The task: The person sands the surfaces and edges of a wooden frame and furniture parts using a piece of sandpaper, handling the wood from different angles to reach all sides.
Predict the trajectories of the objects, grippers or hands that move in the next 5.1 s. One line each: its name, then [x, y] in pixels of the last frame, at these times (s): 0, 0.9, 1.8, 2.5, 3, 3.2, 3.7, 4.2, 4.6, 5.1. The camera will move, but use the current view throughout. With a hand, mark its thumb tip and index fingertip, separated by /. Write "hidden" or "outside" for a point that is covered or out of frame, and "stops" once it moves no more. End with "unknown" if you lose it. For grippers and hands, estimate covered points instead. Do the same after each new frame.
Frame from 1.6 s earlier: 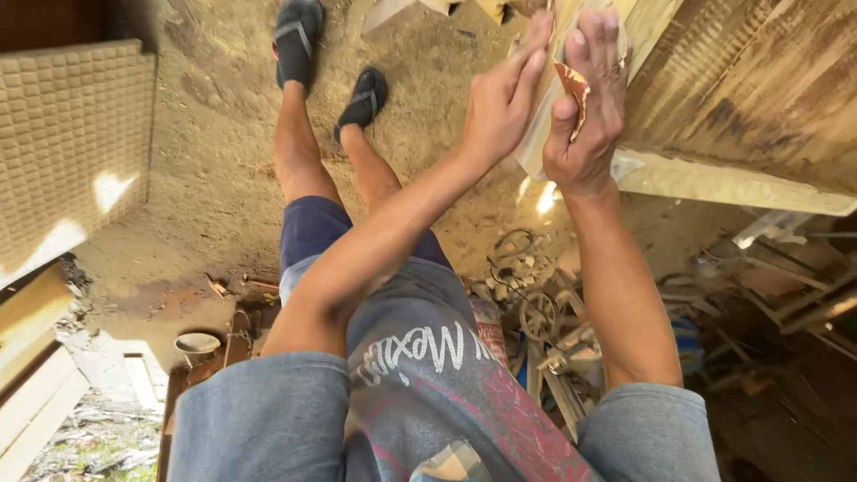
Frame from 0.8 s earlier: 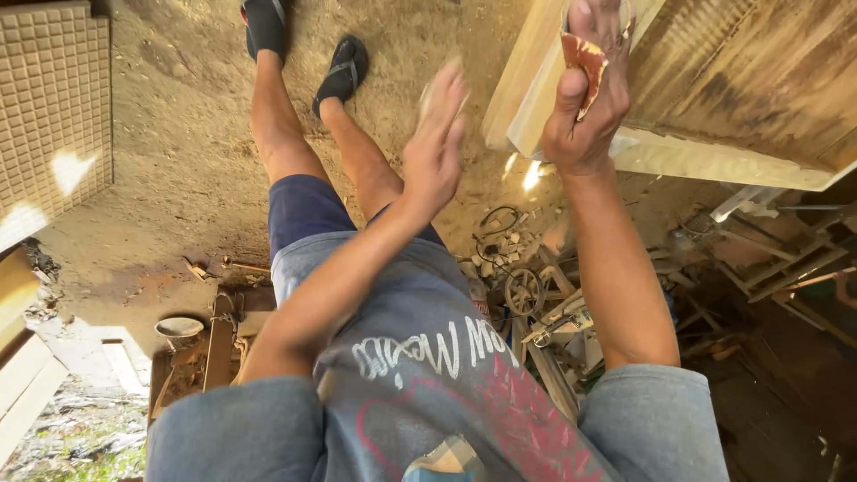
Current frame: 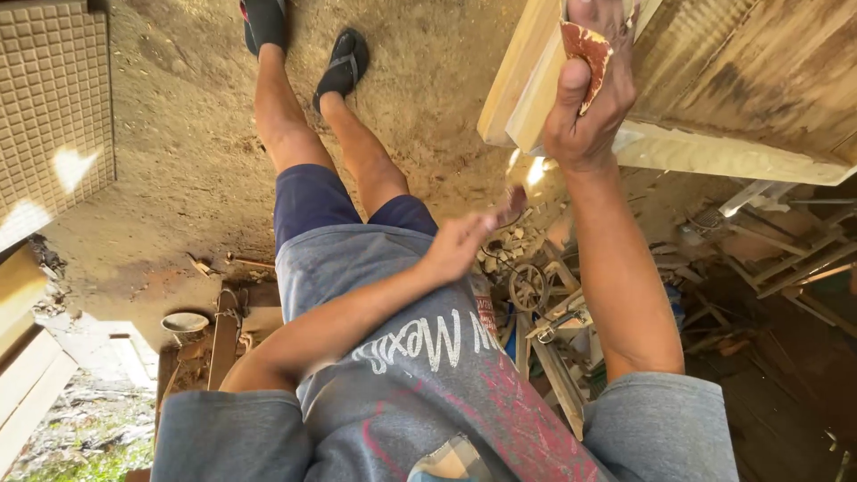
reddish-brown sandpaper piece: [587, 46] [579, 53] [587, 37] [605, 57] [613, 51] [616, 43] [612, 35] outside [638, 27] outside
reddish-brown sandpaper piece: [509, 206] [512, 129] [476, 70] [465, 147] [475, 160] [479, 164] [483, 135] [288, 150] [82, 166] outside
left hand: [481, 200]/[490, 193] [494, 171]/[508, 139] [474, 111]/[479, 85] [470, 161]/[484, 128] [536, 83]/[557, 38] [467, 175]/[487, 141] [454, 168]/[487, 137] [548, 19]/outside [102, 156]/[106, 152] [13, 64]/outside
right hand: [576, 74]/[566, 16] [575, 76]/[565, 23] [584, 55]/[580, 2] [602, 72]/[606, 1] [606, 66]/[595, 21] [610, 70]/[603, 14] [607, 63]/outside [605, 53]/outside [603, 56]/outside [605, 36]/outside

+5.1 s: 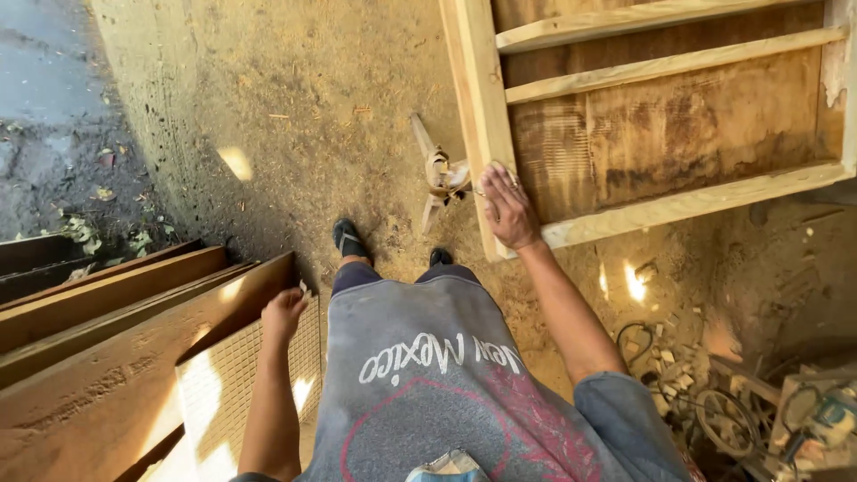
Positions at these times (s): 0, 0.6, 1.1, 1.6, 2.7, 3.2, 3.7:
reddish-brown sandpaper piece: [487, 183] [483, 183] outside outside [475, 217] [540, 287] [556, 288]
reddish-brown sandpaper piece: [303, 289] [203, 268] [176, 216] [202, 189] [284, 218] [420, 213] hidden
left hand: [306, 299]/[298, 291] [208, 273]/[202, 270] [178, 215]/[173, 214] [202, 188]/[199, 189] [280, 231]/[282, 214] [418, 232]/[418, 221] [446, 298]/[443, 285]
right hand: [489, 201]/[485, 174] [482, 203]/[476, 172] outside outside [464, 231]/[472, 205] [540, 300]/[541, 284] [551, 298]/[549, 280]

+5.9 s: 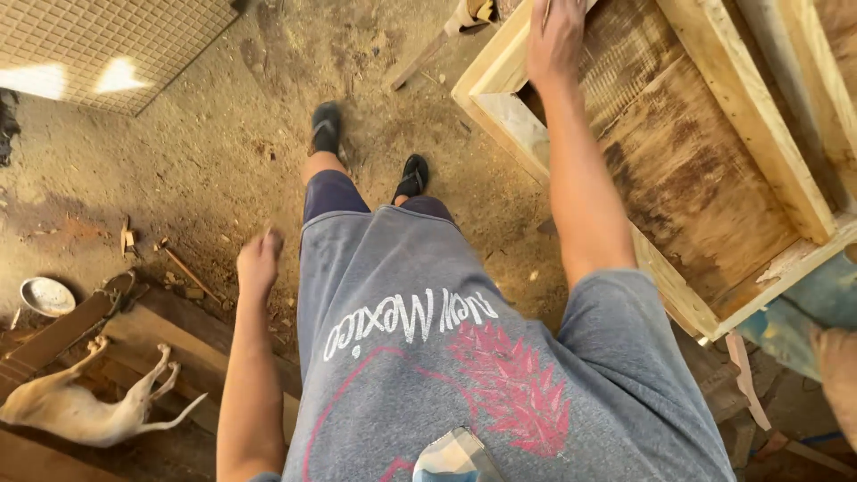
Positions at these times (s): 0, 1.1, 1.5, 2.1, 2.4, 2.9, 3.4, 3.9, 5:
reddish-brown sandpaper piece: hidden [368, 260] [383, 228] [354, 155] [336, 89] outside outside outside outside
reddish-brown sandpaper piece: hidden [75, 43] [35, 70] [47, 120] [35, 72] outside outside outside hidden
left hand: [273, 234]/[276, 242] [79, 39]/[86, 43] [43, 74]/[59, 87] [43, 109]/[62, 116] [21, 69]/[44, 68] outside outside outside unknown

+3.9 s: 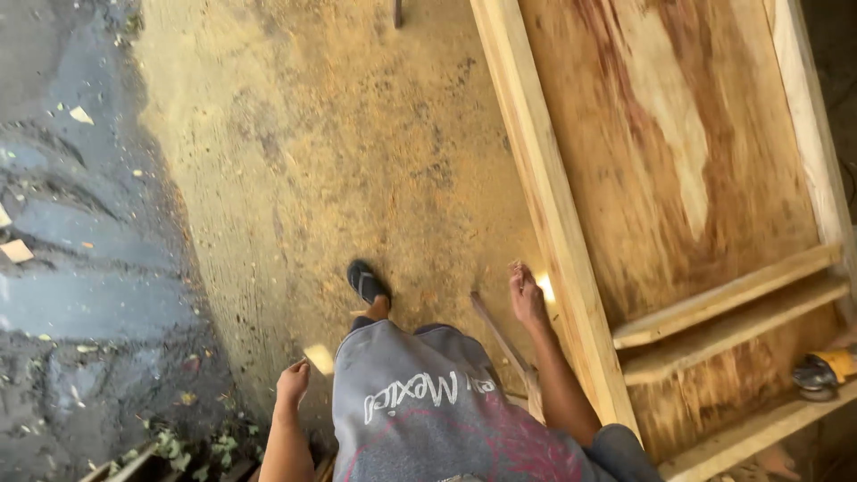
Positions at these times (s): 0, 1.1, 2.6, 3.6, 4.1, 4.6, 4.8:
reddish-brown sandpaper piece: [518, 272] outside outside outside outside outside outside
reddish-brown sandpaper piece: [303, 361] [251, 50] outside outside outside outside outside
left hand: [310, 354]/[307, 349] [255, 37]/[254, 54] outside outside outside outside outside
right hand: [517, 271]/[517, 259] outside outside outside outside outside outside

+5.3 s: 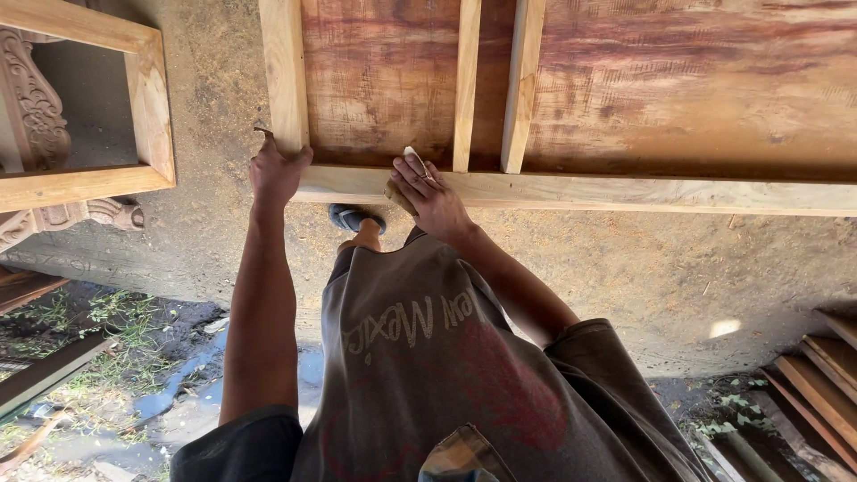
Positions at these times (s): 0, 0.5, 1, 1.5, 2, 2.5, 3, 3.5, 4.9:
reddish-brown sandpaper piece: [404, 185] [427, 198] [397, 195] [366, 181] [451, 208] [457, 203] [623, 194] [303, 178] outside
reddish-brown sandpaper piece: [264, 131] [262, 138] [237, 227] [209, 265] [240, 232] [301, 259] [299, 343] [272, 267] outside
left hand: [310, 151]/[285, 147] [309, 153]/[284, 144] [242, 225]/[255, 230] [204, 256]/[214, 256] [234, 224]/[237, 235] [297, 233]/[306, 249] [294, 322]/[304, 330] [278, 279]/[283, 273] outside
right hand: [398, 198]/[395, 173] [432, 211]/[414, 196] [389, 207]/[380, 191] [355, 183]/[346, 170] [429, 208]/[428, 188] [457, 218]/[445, 194] [607, 198]/[617, 177] [311, 201]/[293, 183] outside

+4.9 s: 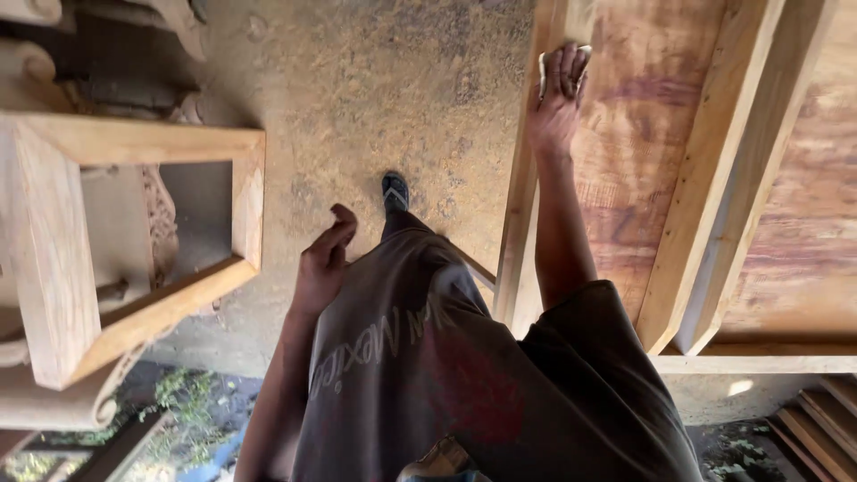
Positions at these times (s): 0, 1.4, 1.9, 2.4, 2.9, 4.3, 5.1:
reddish-brown sandpaper piece: [560, 70] [568, 86] [416, 178] [279, 63] outside [364, 72] outside
reddish-brown sandpaper piece: [343, 220] outside outside outside outside outside outside
left hand: [342, 244]/[353, 227] outside outside outside outside outside/[615, 13] outside
right hand: [544, 72]/[552, 50] [558, 86]/[588, 76] [420, 169]/[414, 179] [298, 54]/[271, 61] outside [377, 69]/[354, 63] outside

